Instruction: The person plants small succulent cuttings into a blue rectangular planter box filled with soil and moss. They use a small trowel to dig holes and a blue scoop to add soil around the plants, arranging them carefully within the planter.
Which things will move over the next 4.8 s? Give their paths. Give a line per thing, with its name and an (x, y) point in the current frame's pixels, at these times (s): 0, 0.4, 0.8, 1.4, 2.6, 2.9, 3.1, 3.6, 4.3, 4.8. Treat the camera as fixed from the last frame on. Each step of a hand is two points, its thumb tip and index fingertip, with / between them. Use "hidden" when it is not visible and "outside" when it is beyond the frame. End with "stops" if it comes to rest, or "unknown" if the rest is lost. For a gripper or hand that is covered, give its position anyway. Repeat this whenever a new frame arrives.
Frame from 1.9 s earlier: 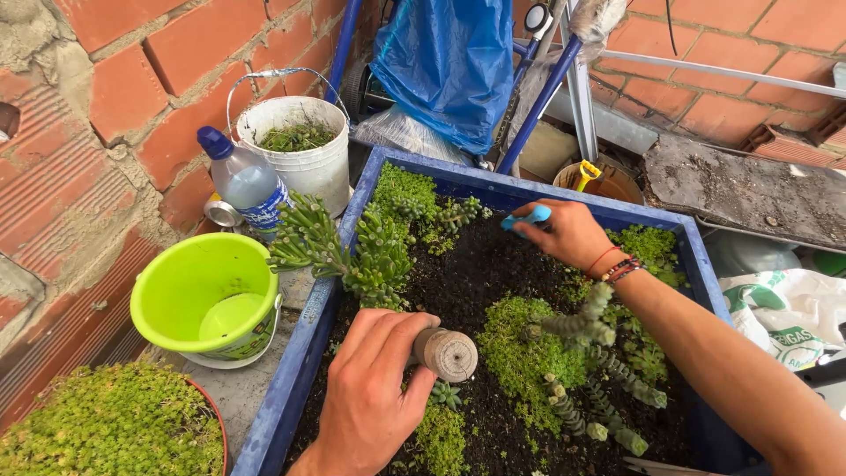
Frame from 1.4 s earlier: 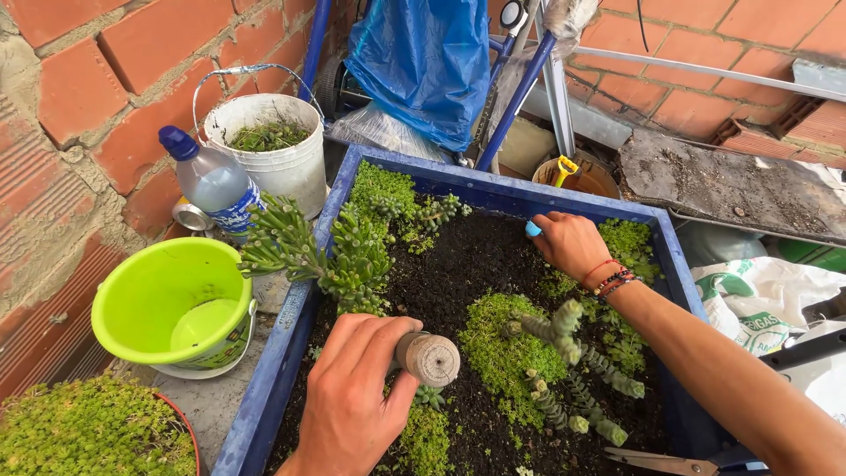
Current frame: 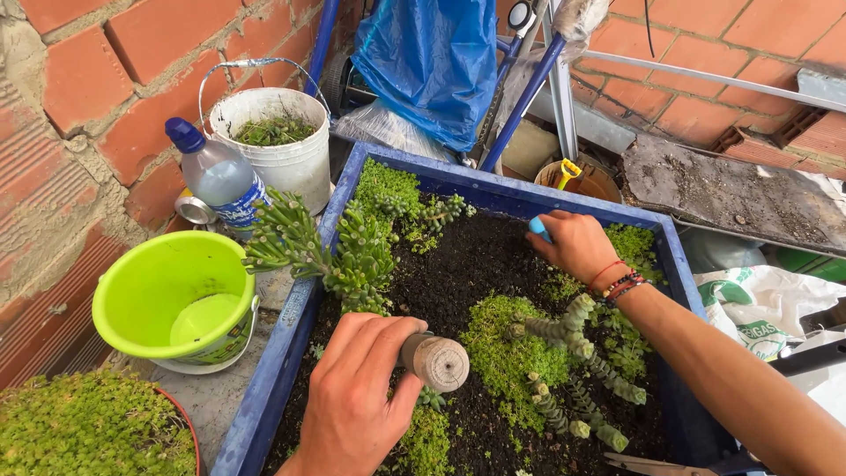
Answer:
small blue plastic scoop: (537, 226) (514, 232) (488, 251) (494, 253) (536, 252) (546, 249) (529, 261) (522, 242) (496, 239) (493, 246)
right hand: (533, 238)/(545, 236) (510, 242)/(519, 241) (487, 267)/(491, 259) (498, 264)/(502, 256) (550, 263)/(531, 238) (557, 249)/(540, 229) (528, 266)/(519, 243) (521, 248)/(515, 229) (502, 246)/(486, 222) (507, 260)/(480, 233)

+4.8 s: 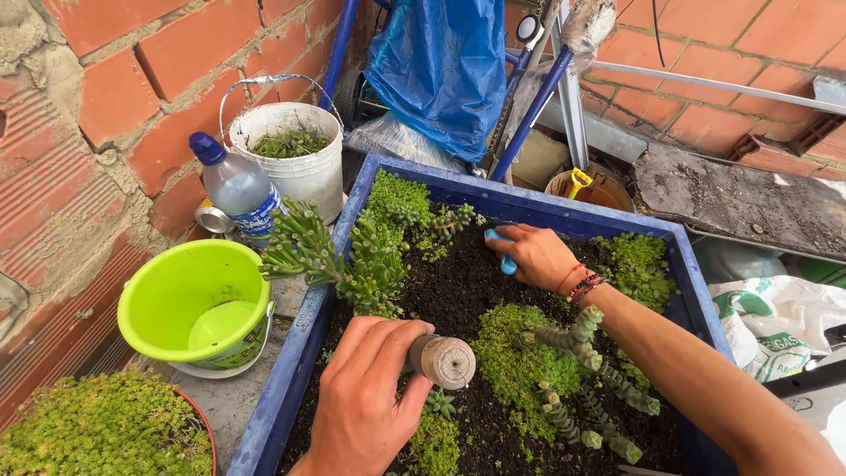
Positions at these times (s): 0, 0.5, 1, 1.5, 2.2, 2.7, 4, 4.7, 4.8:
wooden-handled garden trowel: (431, 356) (426, 350) (420, 348) (418, 349) (415, 343) (417, 341) (418, 344) (405, 339) (405, 338)
small blue plastic scoop: (502, 251) (497, 229) (503, 252) (484, 243) (456, 280) (519, 267) (493, 264) (470, 274) (469, 285)
left hand: (425, 377)/(429, 330) (428, 368)/(425, 327) (422, 366)/(419, 323) (421, 365)/(417, 326) (423, 359)/(414, 325) (423, 353)/(416, 326) (422, 357)/(412, 327) (413, 352)/(404, 318) (413, 353)/(404, 318)
right hand: (517, 265)/(490, 239) (496, 236)/(498, 228) (508, 259)/(508, 249) (490, 255)/(492, 243) (464, 293)/(447, 285) (523, 276)/(529, 273) (510, 266)/(507, 261) (478, 276)/(480, 277) (478, 289)/(472, 293)

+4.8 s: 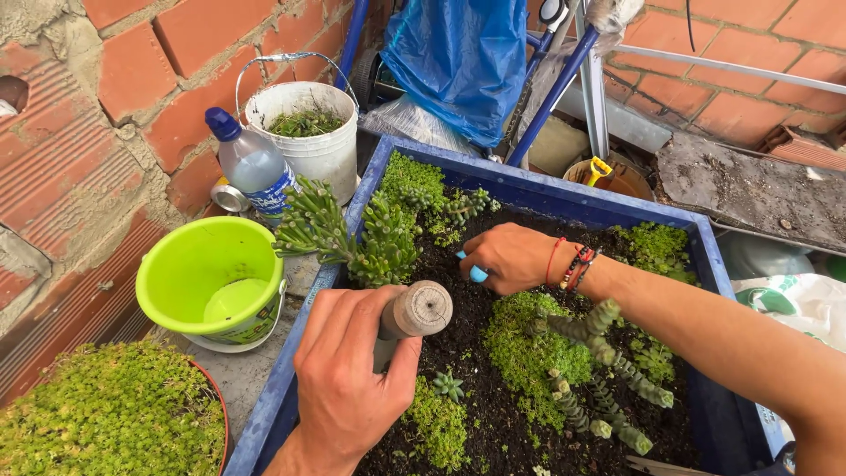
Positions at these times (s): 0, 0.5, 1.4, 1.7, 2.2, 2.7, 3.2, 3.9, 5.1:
wooden-handled garden trowel: (403, 315) (409, 318) (415, 319) (416, 321) (422, 325) (424, 331) (423, 344) (407, 345) (414, 341)
small blue plastic scoop: (473, 270) (477, 266) (512, 245) (505, 246) (502, 258) (559, 206) (690, 194) (564, 470) (504, 356)
left hand: (411, 330)/(402, 295) (415, 331)/(406, 300) (419, 331)/(413, 302) (417, 335)/(414, 304) (422, 338)/(417, 304) (425, 344)/(422, 314) (419, 355)/(423, 323) (412, 355)/(411, 327) (443, 342)/(419, 322)
right hand: (482, 275)/(477, 278) (493, 276)/(475, 283) (517, 252)/(518, 247) (517, 254)/(510, 243) (514, 274)/(504, 260) (564, 218)/(564, 204) (702, 215)/(704, 188) outside/(561, 469) (523, 382)/(516, 359)

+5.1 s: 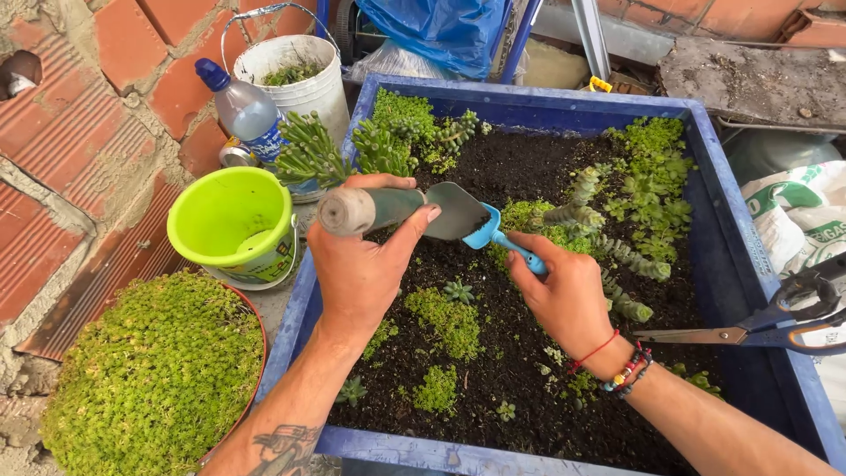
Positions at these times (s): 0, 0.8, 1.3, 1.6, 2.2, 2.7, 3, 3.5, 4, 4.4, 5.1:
wooden-handled garden trowel: (407, 208) (430, 206) (420, 200) (420, 204) (419, 205) (417, 204) (419, 204) (418, 203) (423, 202) (424, 202) (414, 195)
small blue plastic scoop: (500, 238) (509, 246) (502, 256) (495, 256) (498, 253) (499, 265) (498, 268) (518, 272) (501, 263) (483, 261) (489, 261)
left hand: (432, 207)/(407, 188) (455, 204)/(422, 188) (444, 199)/(413, 182) (438, 209)/(412, 182) (437, 198)/(410, 196) (436, 198)/(407, 196) (441, 201)/(413, 192) (434, 204)/(409, 193) (441, 205)/(415, 188) (446, 198)/(415, 191) (438, 190)/(408, 188)
right hand: (519, 255)/(512, 240) (525, 260)/(513, 248) (518, 285)/(505, 275) (515, 302)/(500, 265) (518, 293)/(507, 259) (515, 305)/(507, 275) (513, 309)/(506, 276) (527, 288)/(531, 277) (524, 284)/(524, 267) (507, 285)/(505, 274) (514, 284)/(519, 282)

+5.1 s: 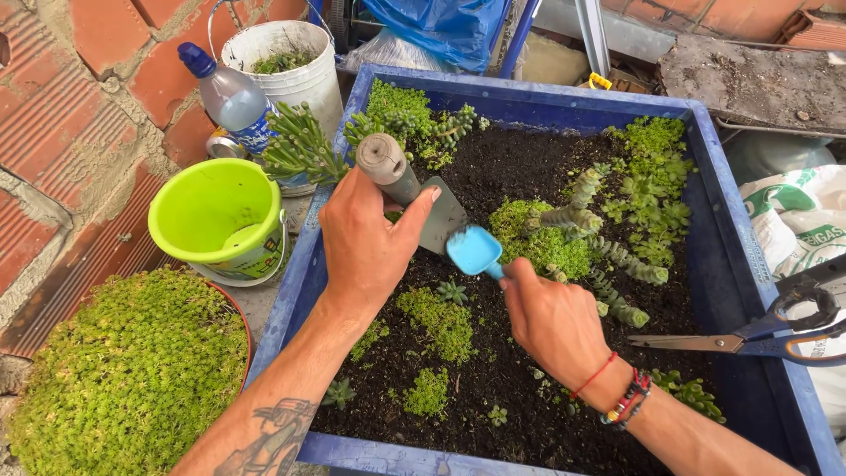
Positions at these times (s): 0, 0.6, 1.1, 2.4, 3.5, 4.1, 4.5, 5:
wooden-handled garden trowel: (408, 190) (408, 187) (399, 188) (412, 202) (399, 208) (404, 210) (390, 197) (385, 196)
small blue plastic scoop: (485, 260) (469, 267) (497, 266) (508, 275) (509, 281) (513, 267) (510, 266) (486, 287)
left hand: (434, 186)/(402, 183) (428, 192)/(401, 181) (416, 186)/(389, 173) (431, 202)/(404, 190) (420, 208)/(393, 193) (434, 212)/(402, 200) (411, 198)/(379, 188) (404, 193)/(373, 187)
right hand: (511, 284)/(515, 282) (499, 289)/(503, 286) (516, 282)/(529, 283) (534, 297)/(529, 279) (537, 302)/(524, 282) (541, 288)/(518, 273) (547, 292)/(515, 269) (525, 314)/(491, 288)

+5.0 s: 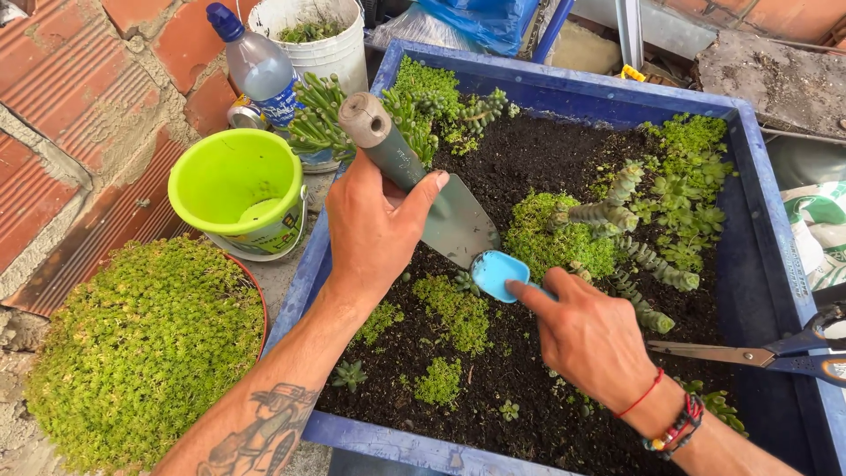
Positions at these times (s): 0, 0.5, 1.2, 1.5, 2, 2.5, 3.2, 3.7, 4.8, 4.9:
wooden-handled garden trowel: (418, 181) (425, 188) (410, 188) (408, 184) (426, 186) (461, 218) (484, 242) (497, 251) (496, 253) (482, 244)
small blue plastic scoop: (510, 282) (553, 265) (536, 272) (536, 266) (545, 266) (538, 264) (549, 257) (544, 264) (526, 279) (533, 275)
left hand: (438, 180)/(407, 171) (450, 190)/(417, 176) (423, 170)/(389, 164) (424, 168)/(384, 162) (448, 176)/(404, 187) (487, 218)/(445, 215) (508, 240)/(473, 246) (520, 248)/(486, 254) (531, 251)/(488, 250) (514, 241)/(471, 242)
right hand: (549, 312)/(516, 284) (578, 300)/(579, 246) (550, 304)/(544, 290) (547, 307)/(542, 288) (555, 304)/(555, 285) (548, 289)/(546, 255) (561, 287)/(561, 244) (553, 290)/(553, 249) (548, 303)/(537, 279) (558, 298)/(552, 278)

